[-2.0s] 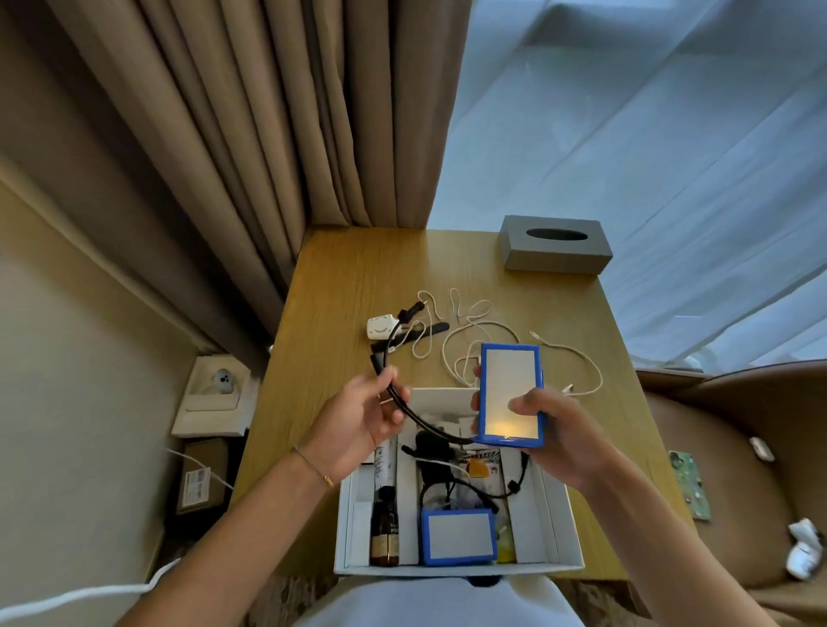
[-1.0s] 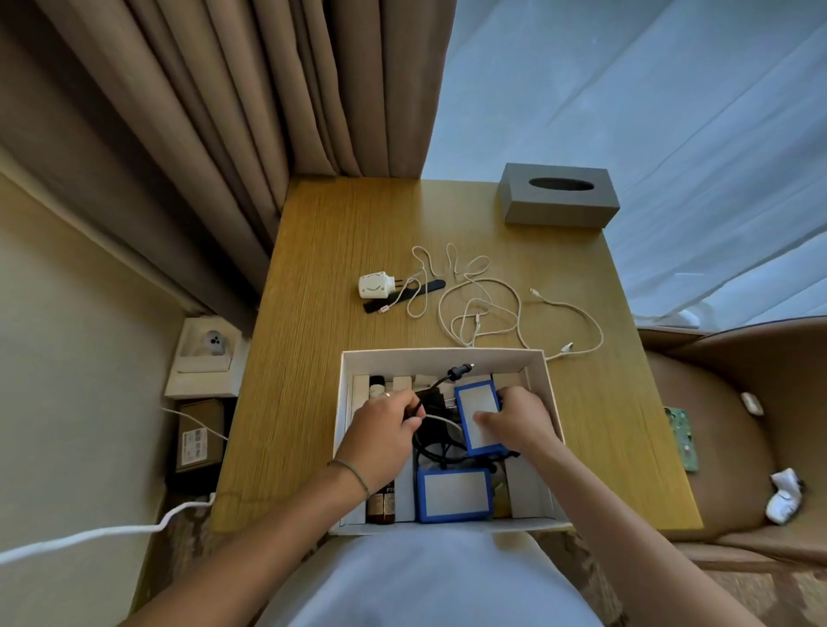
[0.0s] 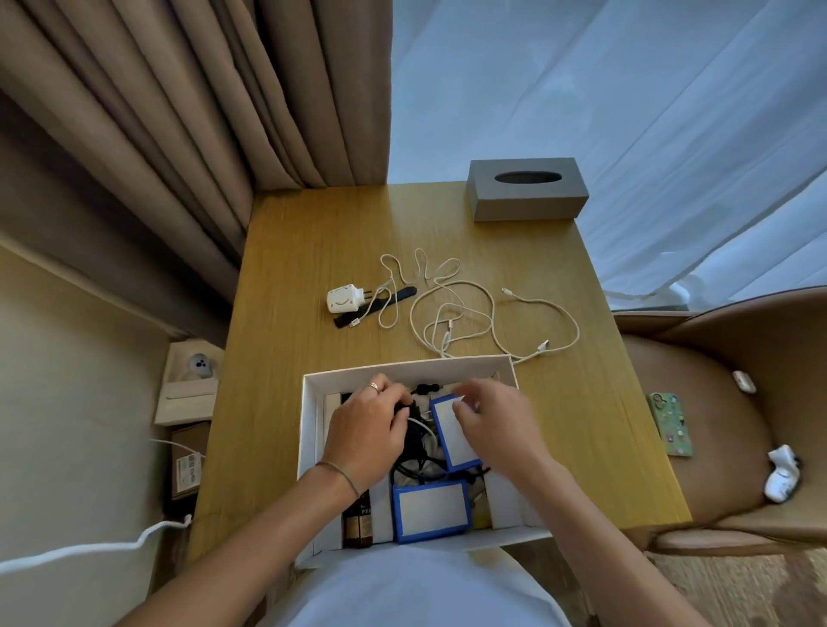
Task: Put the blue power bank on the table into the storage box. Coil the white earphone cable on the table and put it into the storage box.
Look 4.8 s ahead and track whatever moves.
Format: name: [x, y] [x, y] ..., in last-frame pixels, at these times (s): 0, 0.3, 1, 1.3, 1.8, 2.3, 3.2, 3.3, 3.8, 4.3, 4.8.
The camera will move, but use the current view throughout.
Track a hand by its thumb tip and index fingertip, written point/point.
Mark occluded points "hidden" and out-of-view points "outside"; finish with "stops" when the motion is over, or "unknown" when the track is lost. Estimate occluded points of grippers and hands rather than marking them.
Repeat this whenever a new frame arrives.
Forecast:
white earphone cable: [420, 287] [420, 287] [425, 299] [441, 292] [409, 253] [333, 244] [328, 309] [326, 303] [362, 278] [300, 261] [309, 287]
left hand: [406, 405]/[411, 403] [428, 342]/[438, 341] [441, 330]/[433, 337] [467, 292]/[460, 316] [414, 152]/[421, 207] [294, 149]/[335, 151] [266, 216]/[304, 248] [270, 207]/[300, 246] [347, 258]/[343, 319] [279, 218]/[306, 288] [252, 246]/[327, 277]
right hand: [457, 397]/[452, 385] [504, 331]/[491, 327] [505, 318]/[496, 314] [507, 287]/[498, 279] [442, 240]/[430, 210] [357, 307]/[348, 331] [322, 320]/[334, 356] [305, 341]/[324, 376] [351, 246]/[359, 281] [302, 355]/[322, 384] [351, 287]/[353, 314]

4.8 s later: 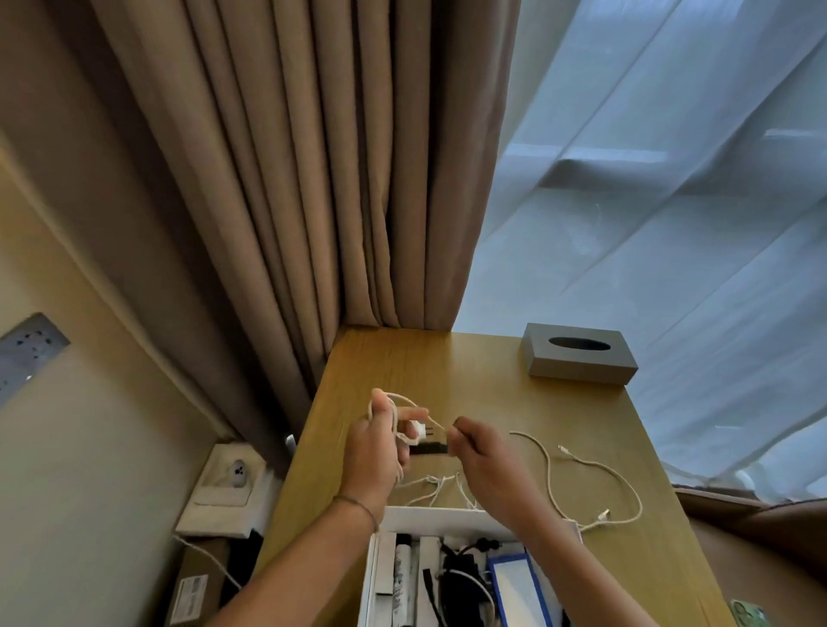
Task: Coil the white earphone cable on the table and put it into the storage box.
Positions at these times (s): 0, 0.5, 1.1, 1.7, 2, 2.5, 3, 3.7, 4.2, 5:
white earphone cable: [398, 420] [380, 464] [387, 433] [373, 415] [435, 481] [366, 437] [426, 484] [374, 462] [349, 466] [394, 483]
left hand: [380, 387]/[430, 419] [347, 384]/[376, 425] [398, 413]/[421, 470] [357, 386]/[383, 430] [471, 475]/[442, 508] [330, 379]/[372, 403] [460, 473]/[440, 516] [346, 403]/[382, 428] [320, 407]/[354, 433] [432, 486]/[413, 473]
right hand: [446, 430]/[446, 455] [391, 512]/[400, 539] [417, 422]/[427, 438] [371, 525]/[385, 561] [422, 425]/[440, 454] [388, 518]/[391, 550] [418, 435]/[428, 441] [423, 475]/[402, 501] [486, 450]/[482, 478] [483, 424]/[449, 434]

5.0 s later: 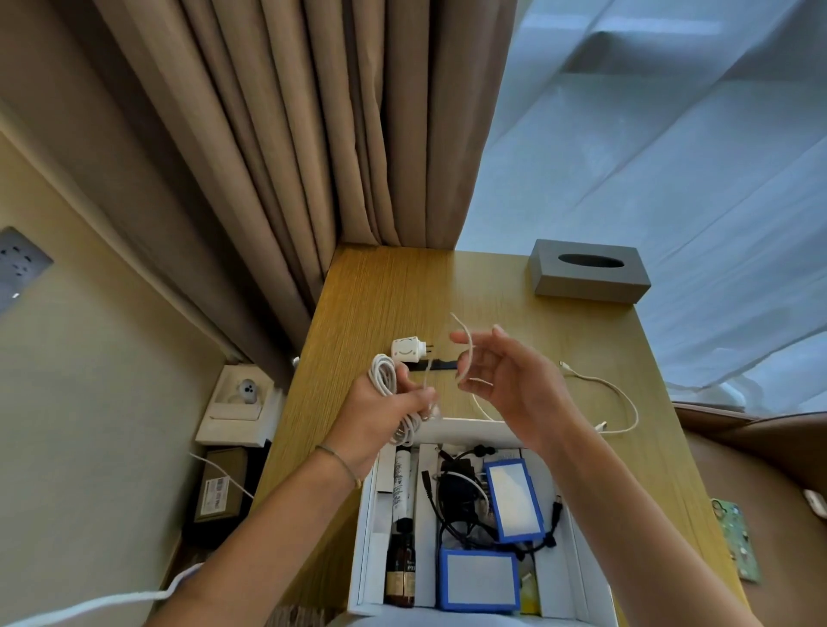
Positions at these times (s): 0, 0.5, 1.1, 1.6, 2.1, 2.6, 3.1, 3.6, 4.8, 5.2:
white earphone cable: [390, 392] [394, 398] [400, 397] [368, 384] [369, 381] [334, 336] [390, 410] [397, 412] [463, 466] [491, 527]
left hand: [429, 395]/[409, 383] [430, 382]/[420, 373] [439, 379]/[435, 381] [399, 364]/[405, 365] [388, 351]/[403, 365] [348, 308]/[371, 345] [408, 367]/[439, 388] [397, 367]/[396, 428] [485, 449]/[473, 475] [514, 525]/[492, 505]
right hand: [485, 334]/[448, 344] [438, 408]/[431, 405] [437, 399]/[452, 407] [449, 402]/[440, 416] [428, 393]/[432, 344] [407, 459]/[403, 484] [445, 366]/[447, 391] [406, 436]/[409, 467] [524, 478]/[507, 475] [533, 490]/[517, 487]

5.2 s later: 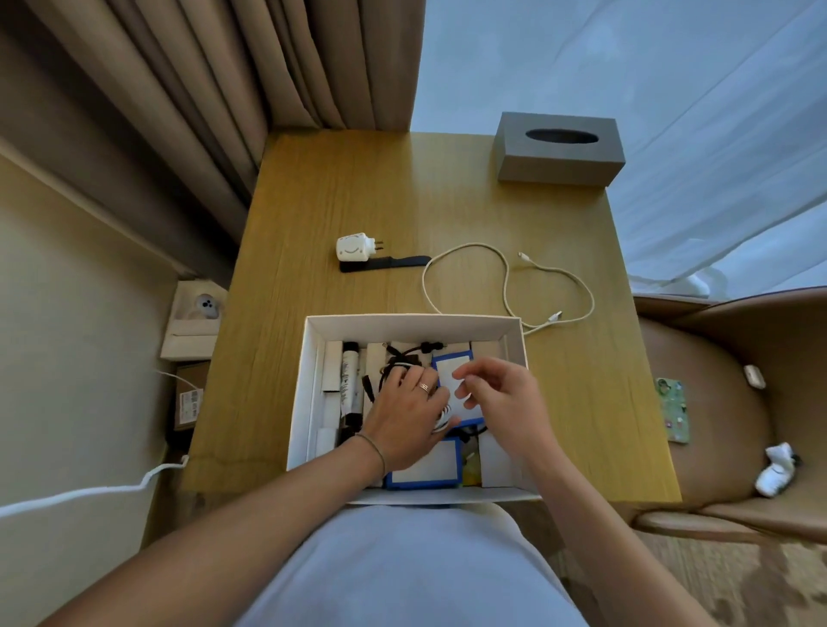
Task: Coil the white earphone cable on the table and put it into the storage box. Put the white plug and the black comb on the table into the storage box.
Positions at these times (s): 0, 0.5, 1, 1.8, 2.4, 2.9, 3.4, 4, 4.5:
white earphone cable: [442, 416] [444, 420] [415, 412] stops
white plug: [355, 247] [355, 247] [355, 247] [363, 246] [326, 218] [301, 235] [275, 256] [274, 317] [308, 353]
black comb: [385, 262] [385, 262] [385, 262] [387, 261] [375, 269] [360, 262] [354, 257] [337, 392] hidden
left hand: [456, 413]/[437, 397] [470, 422]/[454, 389] [391, 271]/[395, 259] [364, 258]/[365, 233] [330, 205]/[323, 204] [287, 216]/[303, 226] [251, 232]/[282, 244] [253, 298]/[275, 309] [314, 343]/[294, 334]
right hand: [472, 379]/[454, 377] [472, 365]/[454, 363] [446, 274]/[428, 274] [414, 247]/[397, 249] [398, 258]/[397, 253] [386, 257]/[386, 257] [355, 275]/[357, 264] [357, 387]/[356, 406] [362, 369]/[354, 393]

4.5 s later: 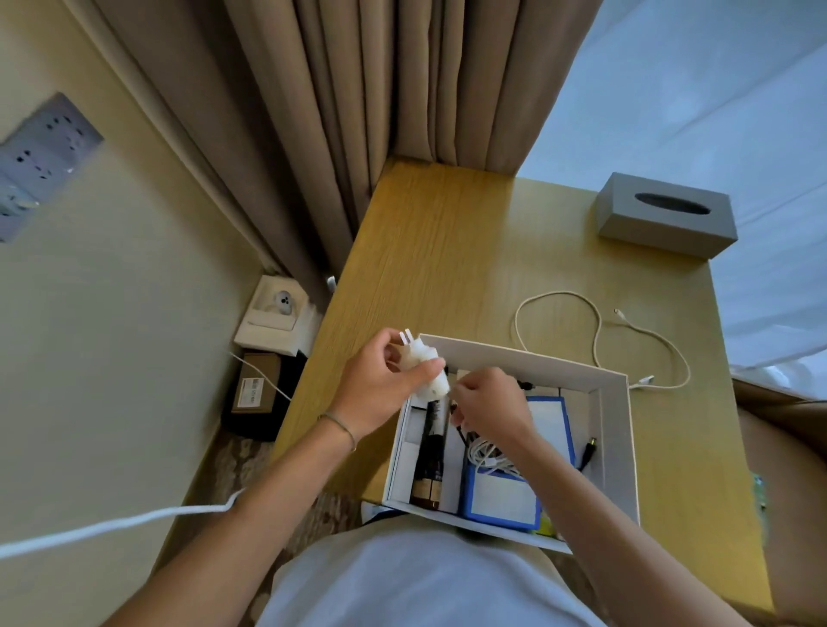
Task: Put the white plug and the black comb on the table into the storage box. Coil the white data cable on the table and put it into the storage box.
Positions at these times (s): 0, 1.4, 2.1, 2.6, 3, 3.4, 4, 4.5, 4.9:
white plug: [425, 368] [457, 386] stops
white data cable: [597, 336] [597, 336] [596, 332] [621, 298] [602, 246] [560, 258] [555, 218] [505, 250] [460, 205]
left hand: [440, 361]/[418, 348] [537, 306]/[533, 314] [518, 305]/[512, 313] [612, 271]/[617, 285] [626, 172]/[649, 189] [534, 108]/[543, 148] [582, 204]/[577, 230] [503, 206]/[558, 208] [490, 177]/[481, 210]
right hand: [464, 393]/[454, 414] [631, 331]/[612, 327] [628, 343]/[614, 337] [612, 305]/[662, 230] [585, 292]/[605, 238] [616, 284]/[614, 295] [592, 201]/[596, 245] [525, 244]/[501, 262] [505, 362]/[500, 332]

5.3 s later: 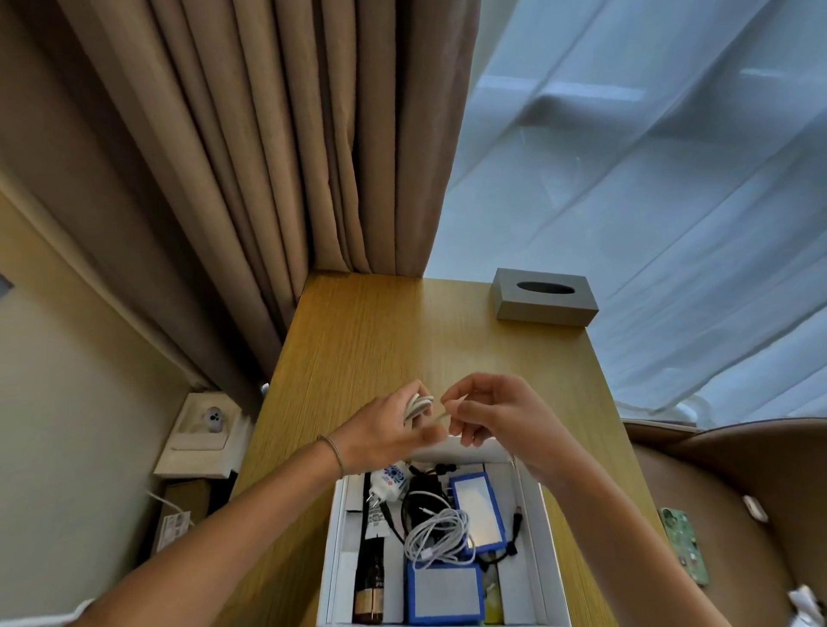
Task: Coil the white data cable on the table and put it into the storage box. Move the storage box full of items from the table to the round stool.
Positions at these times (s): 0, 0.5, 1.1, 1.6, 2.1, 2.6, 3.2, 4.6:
white data cable: [419, 408] [420, 483] [406, 504] [383, 516] [358, 564] [348, 564] [401, 545] [401, 545]
white storage box: [442, 533] [442, 533] [442, 533] [442, 533] [442, 533] [442, 533] [438, 531] [480, 580]
left hand: [453, 428]/[427, 417] [419, 451]/[446, 466] [391, 476]/[412, 453] [384, 483]/[391, 456] [335, 477]/[345, 451] [340, 484]/[337, 449] [338, 511]/[318, 545] [404, 478]/[376, 502]
right hand: [446, 409]/[443, 409] [449, 444]/[451, 460] [419, 482]/[392, 498] [398, 504]/[376, 517] [375, 537]/[378, 557] [370, 542]/[379, 506] [524, 501]/[555, 539] outside

